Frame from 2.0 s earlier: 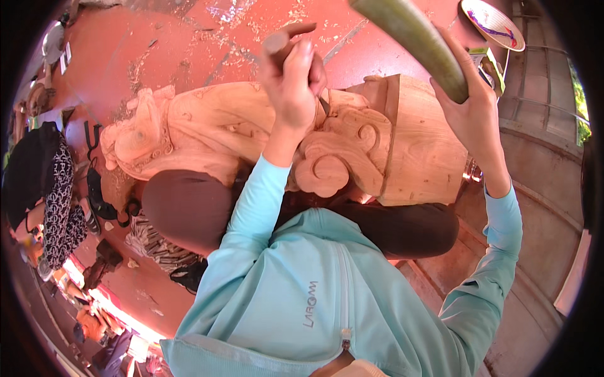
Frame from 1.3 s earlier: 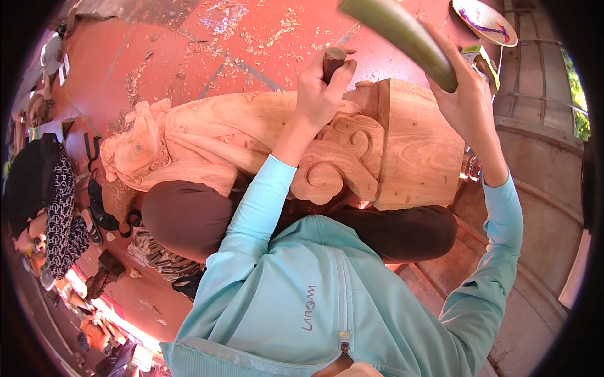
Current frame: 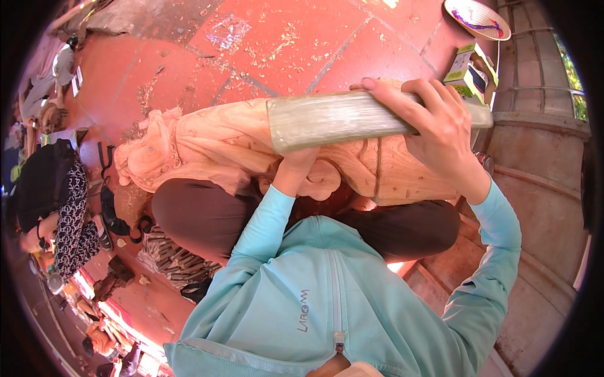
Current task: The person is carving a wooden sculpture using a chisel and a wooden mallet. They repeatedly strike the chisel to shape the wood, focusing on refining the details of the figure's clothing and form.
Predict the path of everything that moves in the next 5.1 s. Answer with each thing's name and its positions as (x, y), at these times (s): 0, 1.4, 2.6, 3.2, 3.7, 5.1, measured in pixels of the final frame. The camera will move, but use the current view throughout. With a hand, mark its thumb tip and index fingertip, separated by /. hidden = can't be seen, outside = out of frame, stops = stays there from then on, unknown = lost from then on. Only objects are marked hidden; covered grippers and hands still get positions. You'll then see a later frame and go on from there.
green wooden mallet stick: (377, 115) (413, 113) (465, 132) (434, 128) (482, 124) (479, 149)
wooden-handled chisel: hidden (290, 124) (362, 119) (360, 121) (363, 119) (357, 128)
left hand: (324, 122)/(313, 104) (286, 108)/(278, 103) (394, 111)/(380, 112) (388, 120)/(380, 113) (391, 116)/(382, 111) (383, 127)/(378, 121)
right hand: (400, 108)/(361, 87) (426, 125)/(415, 86) (441, 140)/(459, 123) (441, 136)/(449, 101) (446, 137)/(462, 103) (446, 137)/(450, 134)

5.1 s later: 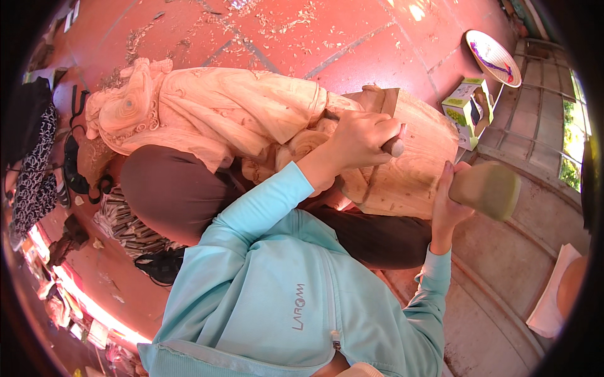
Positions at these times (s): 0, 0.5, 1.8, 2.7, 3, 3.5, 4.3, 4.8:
green wooden mallet stick: (474, 187) (435, 160) (411, 155) (417, 130) (427, 133) (458, 154) stops
wooden-handled chisel: (368, 134) (343, 156) hidden hidden (307, 98) (392, 118) (380, 109) (380, 110)
left hand: (393, 140)/(392, 134) (367, 137)/(359, 149) (336, 106)/(322, 122) (329, 87)/(325, 83) (325, 79)/(322, 88) (423, 126)/(422, 118) (416, 104)/(404, 106) (417, 103)/(402, 108)
right hand: (447, 167)/(452, 166) (439, 172)/(455, 143) (422, 146)/(407, 121) (428, 129)/(417, 92) (435, 141)/(436, 102) (441, 157)/(466, 135) (438, 158)/(461, 139) (438, 157)/(463, 139)

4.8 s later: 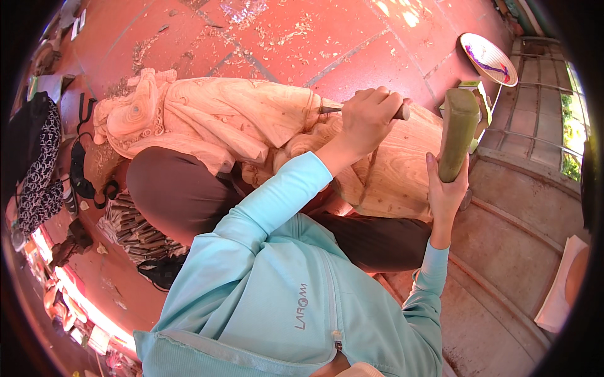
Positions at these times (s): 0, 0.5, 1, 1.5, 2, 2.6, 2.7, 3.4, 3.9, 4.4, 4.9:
green wooden mallet stick: (455, 151) (434, 130) (442, 136) (474, 133) (436, 109) (463, 111) (468, 107) (440, 86) (456, 89) (458, 85) (439, 73)
wooden-handled chisel: (370, 111) (359, 109) (368, 106) (364, 97) (361, 91) (366, 86) (366, 84) (364, 75) (365, 75) (359, 72) (359, 69)
left hand: (406, 102)/(390, 108) (386, 99)/(378, 102) (398, 100)/(394, 101) (395, 83)/(384, 90) (396, 81)/(385, 80) (400, 77)/(391, 73) (398, 74)/(390, 70) (392, 61)/(387, 60) (394, 63)/(390, 60) (388, 55)/(382, 52) (381, 51)/(374, 48)
right hand: (431, 154)/(455, 136) (439, 145)/(454, 107) (435, 144)/(456, 114) (446, 132)/(468, 115) (441, 124)/(447, 84) (445, 117)/(467, 92) (446, 114)/(468, 91) (441, 100)/(448, 64) (438, 97)/(459, 70) (439, 92)/(458, 67) (444, 90)/(446, 52)

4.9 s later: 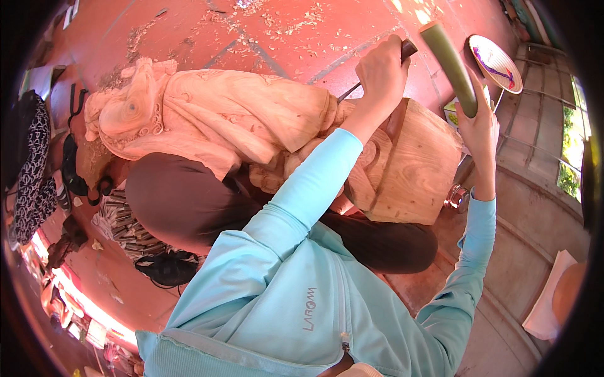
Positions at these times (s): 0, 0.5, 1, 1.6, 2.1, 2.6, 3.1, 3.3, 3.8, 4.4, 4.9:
green wooden mallet stick: (461, 87) (472, 105) (486, 118) (464, 126) (421, 139) (424, 137) stops
wooden-handled chisel: (379, 72) (388, 78) (385, 82) (397, 115) (344, 57) (346, 53) (335, 54) (348, 46) (347, 48) (327, 55) (342, 62)
left hand: (405, 56)/(398, 52) (421, 70)/(419, 67) (414, 72)/(407, 63) (437, 117)/(431, 120) (363, 17)/(341, 18) (367, 20)/(356, 20) (353, 20)/(347, 23) (367, 16)/(358, 18) (369, 19)/(360, 17) (314, 7)/(313, 20) (359, 29)/(354, 27)
right hand: (462, 103)/(471, 67) (461, 114)/(480, 86) (463, 122)/(484, 101) (462, 138)/(480, 106) (415, 155)/(427, 124) (416, 153)/(427, 126) (416, 154)/(429, 127) (416, 150)/(429, 122) (415, 151)/(428, 125) stops

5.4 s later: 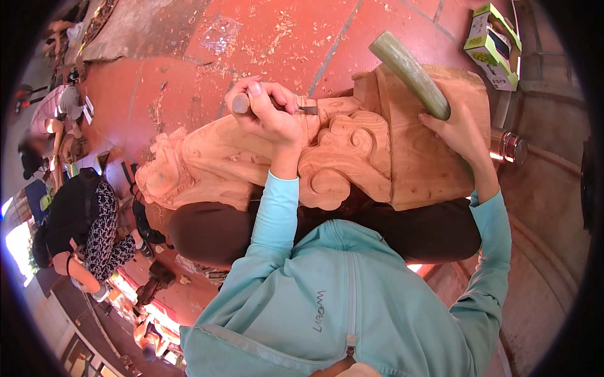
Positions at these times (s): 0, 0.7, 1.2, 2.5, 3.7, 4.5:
wooden-handled chisel: (269, 107) (268, 121) (286, 140) (318, 131) (119, 288) (95, 244)
left hand: (251, 83)/(252, 78) (247, 102)/(250, 103) (280, 118)/(279, 131) (336, 132)/(308, 120) (110, 269)/(116, 271) (86, 231)/(88, 224)

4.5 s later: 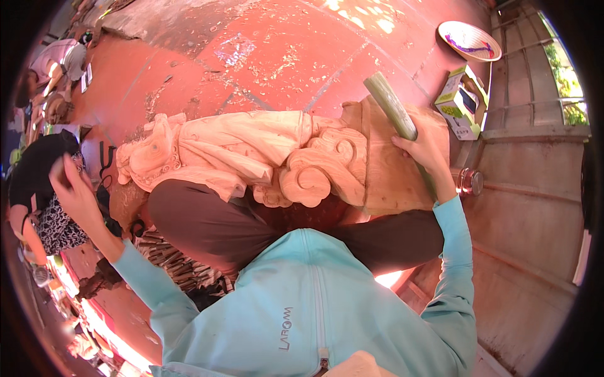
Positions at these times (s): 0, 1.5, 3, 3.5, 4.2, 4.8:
green wooden mallet stick: (401, 123) (407, 126) hidden hidden hidden (462, 93)
wooden-handled chisel: (68, 181) (361, 70) (367, 75) (365, 76) (368, 86) (366, 75)
left hand: (66, 161)/(69, 157) (368, 38)/(366, 48) (376, 42)/(380, 51) (375, 41)/(379, 51) (381, 54)/(385, 64) (375, 40)/(379, 48)
right hand: (395, 139)/(400, 117) (397, 135)/(404, 122) (426, 59)/(413, 31) (426, 61)/(417, 32) (432, 65)/(414, 37) (427, 58)/(427, 34)

